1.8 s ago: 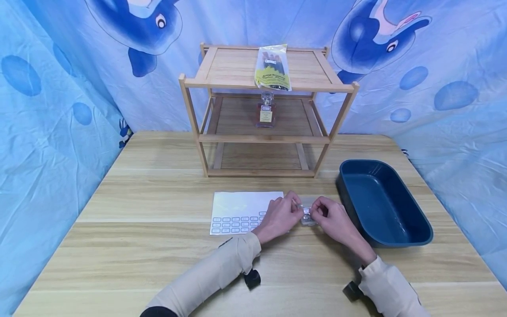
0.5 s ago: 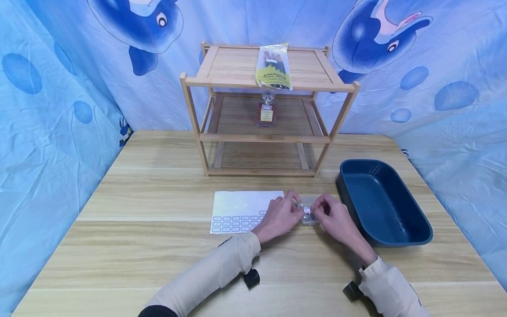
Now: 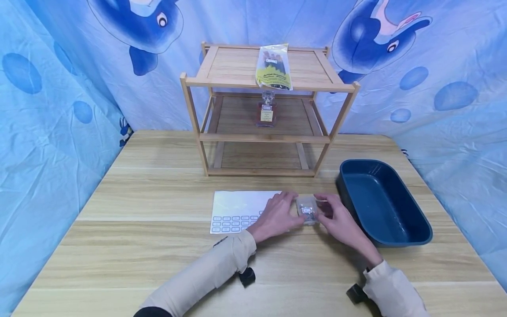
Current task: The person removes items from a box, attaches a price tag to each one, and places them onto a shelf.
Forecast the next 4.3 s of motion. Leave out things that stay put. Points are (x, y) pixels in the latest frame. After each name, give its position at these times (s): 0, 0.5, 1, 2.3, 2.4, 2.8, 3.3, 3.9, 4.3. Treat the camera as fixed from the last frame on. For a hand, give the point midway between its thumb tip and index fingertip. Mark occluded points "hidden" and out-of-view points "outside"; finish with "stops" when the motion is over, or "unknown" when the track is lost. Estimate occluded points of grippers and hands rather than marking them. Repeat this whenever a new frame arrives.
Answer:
small clear plastic box: (307, 211) (308, 210) (307, 210) (305, 203) (304, 203) (302, 201) (301, 198) stops
left hand: (299, 208) (300, 211) (300, 211) (275, 179) (266, 171) (224, 147) (192, 138) stops
right hand: (313, 206) (311, 212) (308, 212) (305, 205) (305, 205) (302, 202) (301, 200) stops

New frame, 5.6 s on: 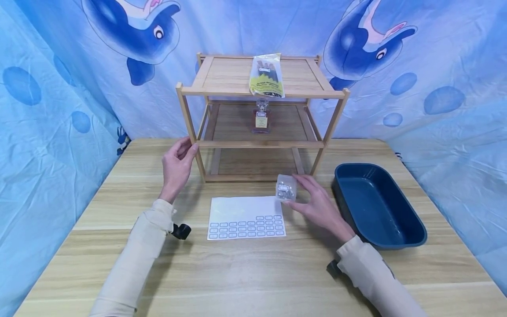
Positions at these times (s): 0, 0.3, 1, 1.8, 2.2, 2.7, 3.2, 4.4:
small clear plastic box: (286, 188) (283, 183) (275, 173) (268, 167) (265, 164) (263, 163) (260, 162) (259, 161)
right hand: (285, 190) (283, 184) (275, 173) (267, 166) (262, 162) (261, 160) (258, 159) (257, 158)

